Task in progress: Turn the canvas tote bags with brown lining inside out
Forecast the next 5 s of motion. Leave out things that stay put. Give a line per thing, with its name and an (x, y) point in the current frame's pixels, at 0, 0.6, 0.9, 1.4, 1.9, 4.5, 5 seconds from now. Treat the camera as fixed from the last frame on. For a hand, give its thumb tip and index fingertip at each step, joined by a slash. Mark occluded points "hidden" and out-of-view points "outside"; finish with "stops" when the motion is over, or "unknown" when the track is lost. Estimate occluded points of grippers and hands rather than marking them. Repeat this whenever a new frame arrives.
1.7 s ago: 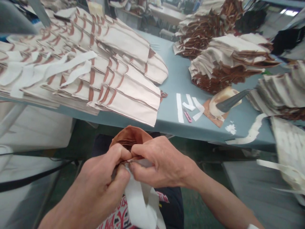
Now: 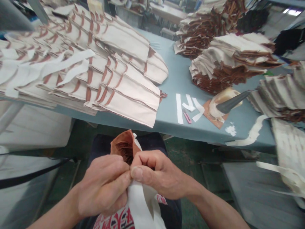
left hand: (129, 168)/(123, 186) (128, 165)/(131, 177) (129, 171)/(127, 184) (126, 170)/(125, 189) (136, 181)/(128, 193) (63, 98)/(75, 109) (120, 113)/(121, 124)
right hand: (123, 181)/(140, 179) (126, 186)/(145, 178) (134, 182)/(146, 185) (135, 176)/(145, 182) (145, 177)/(147, 190) (146, 130)/(150, 139) (135, 106)/(135, 102)

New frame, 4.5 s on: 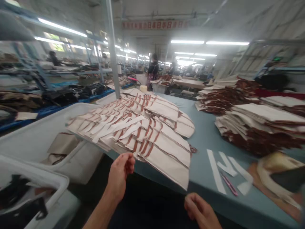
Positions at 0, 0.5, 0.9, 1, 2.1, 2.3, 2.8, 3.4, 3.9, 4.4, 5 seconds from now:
canvas tote bag with brown lining: (167, 159) (167, 159) (167, 159) (167, 159) (166, 105) (171, 129) (173, 178) (192, 209) (180, 228) outside outside
left hand: (129, 149)/(131, 156) (162, 167)/(159, 177) (161, 159)/(161, 160) (163, 158)/(163, 156) (168, 152)/(169, 148) (161, 138)/(166, 142) (160, 156)/(162, 159) (189, 205)/(194, 198) (177, 214)/(180, 208) (184, 224)/(187, 209) outside/(198, 194)
right hand: (185, 192)/(187, 206) (169, 157)/(170, 154) (170, 148)/(171, 147) (171, 141)/(173, 139) (178, 117)/(177, 117) (183, 145)/(177, 139) (165, 213)/(164, 201) (206, 206)/(203, 190) (196, 225)/(190, 203) outside outside

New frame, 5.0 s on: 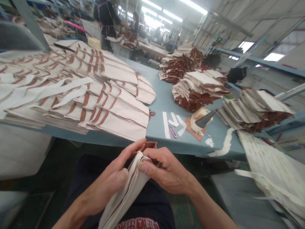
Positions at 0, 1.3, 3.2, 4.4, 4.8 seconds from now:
canvas tote bag with brown lining: (130, 186) (148, 187) (115, 188) (119, 183) (118, 185)
left hand: (132, 169)/(144, 143) (121, 183)/(126, 181) (107, 175)/(112, 183) (119, 169)/(119, 187) (120, 173)/(121, 188)
right hand: (134, 167)/(151, 174) (133, 179)/(134, 168) (114, 183)/(122, 184) (124, 180)/(128, 180) (118, 181)/(125, 165)

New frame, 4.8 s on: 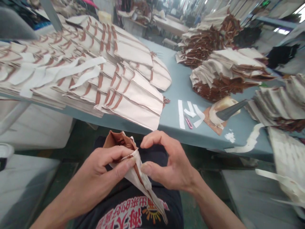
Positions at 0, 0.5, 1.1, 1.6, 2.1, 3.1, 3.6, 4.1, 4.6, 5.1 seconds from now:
canvas tote bag with brown lining: (133, 169) (138, 181) (138, 172) (139, 172) (138, 173) (138, 182) (132, 177) (136, 174) (130, 176) (140, 175)
left hand: (136, 158)/(136, 172) (130, 167)/(126, 187) (127, 163)/(133, 167) (134, 153)/(133, 169) (128, 160)/(131, 173) (130, 164)/(120, 181) (116, 165)/(113, 161) (122, 162)/(115, 176) (125, 168)/(128, 177) (132, 171)/(116, 190)
right hand: (134, 166)/(141, 151) (115, 191)/(143, 166) (128, 148)/(148, 167) (137, 152)/(154, 161) (134, 148)/(147, 169) (126, 195)/(146, 181) (129, 168)/(141, 173) (128, 170)/(141, 174) (143, 162)/(142, 173) (141, 173)/(147, 175)

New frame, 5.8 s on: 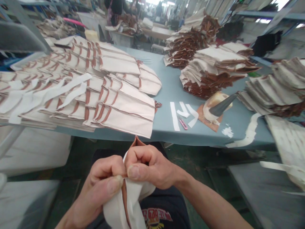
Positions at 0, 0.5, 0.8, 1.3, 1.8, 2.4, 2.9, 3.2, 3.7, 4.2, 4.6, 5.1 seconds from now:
canvas tote bag with brown lining: (128, 191) (125, 194) (127, 193) (135, 194) (136, 198) (129, 191) (144, 199) (146, 193) (141, 192) (137, 193) (132, 195) (128, 198)
left hand: (119, 176)/(108, 190) (107, 188)/(96, 210) (108, 169)/(98, 191) (111, 163)/(98, 185) (119, 165)/(106, 184) (106, 154)/(93, 170) (134, 159)/(139, 170) (134, 159)/(135, 176) (134, 163)/(133, 179) (132, 163)/(132, 182) (128, 163)/(123, 185) (133, 177)/(122, 195)
right hand: (118, 189)/(135, 173) (129, 192)/(143, 174) (137, 184)/(157, 175) (143, 184)/(167, 170) (140, 184)/(165, 169) (136, 177)/(160, 167) (129, 189)/(164, 164) (135, 179)/(161, 161) (135, 182)/(148, 171) (138, 169)/(146, 170) (134, 169)/(142, 170) (133, 183)/(143, 180)

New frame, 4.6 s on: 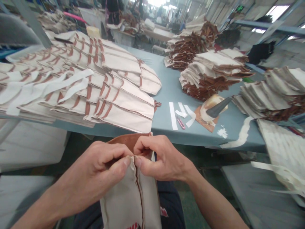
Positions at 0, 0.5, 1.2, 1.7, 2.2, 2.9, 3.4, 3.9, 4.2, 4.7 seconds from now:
canvas tote bag with brown lining: (132, 184) (128, 188) (123, 184) (126, 183) (126, 184) (125, 187) (128, 173) (139, 188) (139, 185) (135, 183)
left hand: (129, 155)/(123, 176) (133, 168)/(122, 185) (117, 163)/(125, 172) (125, 161)/(123, 175) (123, 161)/(118, 176) (121, 164)/(119, 174) (118, 156)/(122, 166) (123, 167)/(134, 175) (122, 163)/(134, 171) (124, 160)/(127, 168)
right hand: (134, 161)/(142, 162) (133, 174)/(142, 171) (133, 165)/(132, 170) (135, 159)/(135, 162) (131, 160)/(134, 167) (135, 160)/(133, 165) (133, 159)/(136, 163) (141, 173)/(144, 169) (137, 168)/(139, 167) (141, 165)/(138, 169)

